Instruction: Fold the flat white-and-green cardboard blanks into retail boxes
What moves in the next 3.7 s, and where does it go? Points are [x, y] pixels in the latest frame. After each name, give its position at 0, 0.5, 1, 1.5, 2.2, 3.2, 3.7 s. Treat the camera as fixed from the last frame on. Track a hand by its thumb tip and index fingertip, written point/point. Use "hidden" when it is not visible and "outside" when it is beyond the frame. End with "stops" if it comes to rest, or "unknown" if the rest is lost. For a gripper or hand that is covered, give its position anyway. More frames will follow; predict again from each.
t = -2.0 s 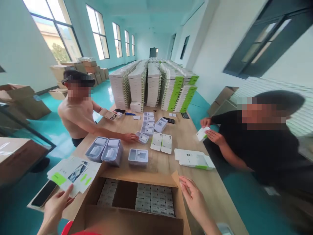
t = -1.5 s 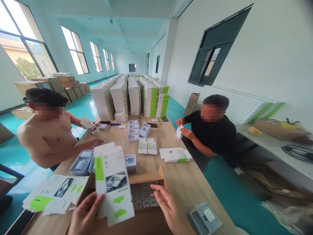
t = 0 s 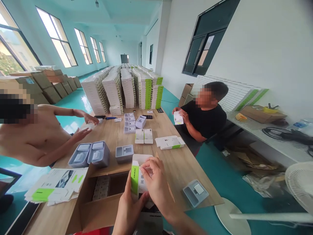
white-and-green cardboard box blank: [140, 175] [146, 175] [142, 176] [142, 178] [130, 161] [137, 181] hidden
left hand: [145, 189]/[133, 171] [144, 190]/[136, 171] [149, 190]/[134, 170] [148, 191]/[132, 170] [133, 168]/[129, 162] [133, 187]/[138, 179] unknown
right hand: [144, 167]/[141, 170] [146, 168]/[149, 170] [139, 167]/[140, 169] [152, 176]/[154, 160] [137, 173]/[136, 166] [148, 173]/[149, 162] unknown

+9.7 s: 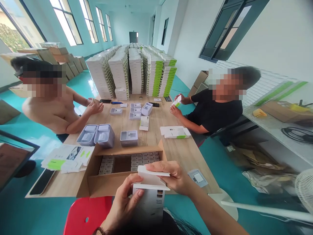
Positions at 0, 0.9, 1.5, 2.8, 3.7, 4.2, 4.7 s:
white-and-green cardboard box blank: [151, 195] [143, 205] [145, 208] hidden [141, 167] [149, 195] [144, 169]
left hand: [141, 186]/[142, 181] [137, 186]/[132, 186] [138, 190]/[140, 187] unknown
right hand: [155, 174]/[145, 169] [153, 197]/[135, 171] [147, 204]/[151, 201] unknown

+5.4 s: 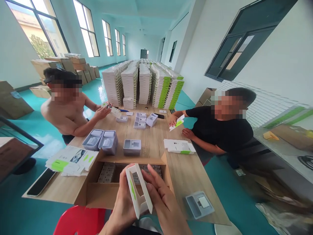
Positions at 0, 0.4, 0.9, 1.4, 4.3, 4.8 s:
white-and-green cardboard box blank: [139, 190] [143, 194] [147, 190] [142, 191] [146, 212] [139, 214]
left hand: [148, 197]/[132, 166] [150, 194]/[132, 169] [150, 197]/[137, 170] [153, 199]/[135, 171] [135, 193]/[148, 187] [133, 205]/[141, 204]
right hand: [150, 183]/[146, 163] [150, 201]/[150, 169] [160, 195]/[155, 174] [158, 196]/[148, 172] [159, 188]/[149, 181] [155, 195]/[141, 191]

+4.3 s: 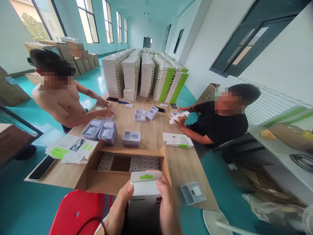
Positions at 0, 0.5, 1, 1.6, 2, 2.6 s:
white-and-green cardboard box blank: [145, 199] [138, 201] [138, 200] [142, 186] [150, 177] [146, 178]
left hand: [135, 182]/[147, 176] [133, 194]/[140, 192] [141, 195]/[146, 185] [130, 175]/[139, 177] [145, 183]/[147, 169] [142, 163]/[144, 162]
right hand: [159, 178]/[148, 171] [154, 184]/[140, 181] [156, 187]/[141, 176] [156, 182]/[146, 168] unknown

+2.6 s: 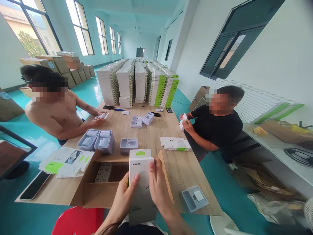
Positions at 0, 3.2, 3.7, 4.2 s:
white-and-green cardboard box blank: [142, 185] [151, 130] stops
white-and-green cardboard box blank: [67, 161] hidden [158, 163] [146, 179]
right hand: [151, 160]/[147, 162] [162, 173]/[158, 169] [153, 167]/[158, 160] [148, 171]/[144, 172]

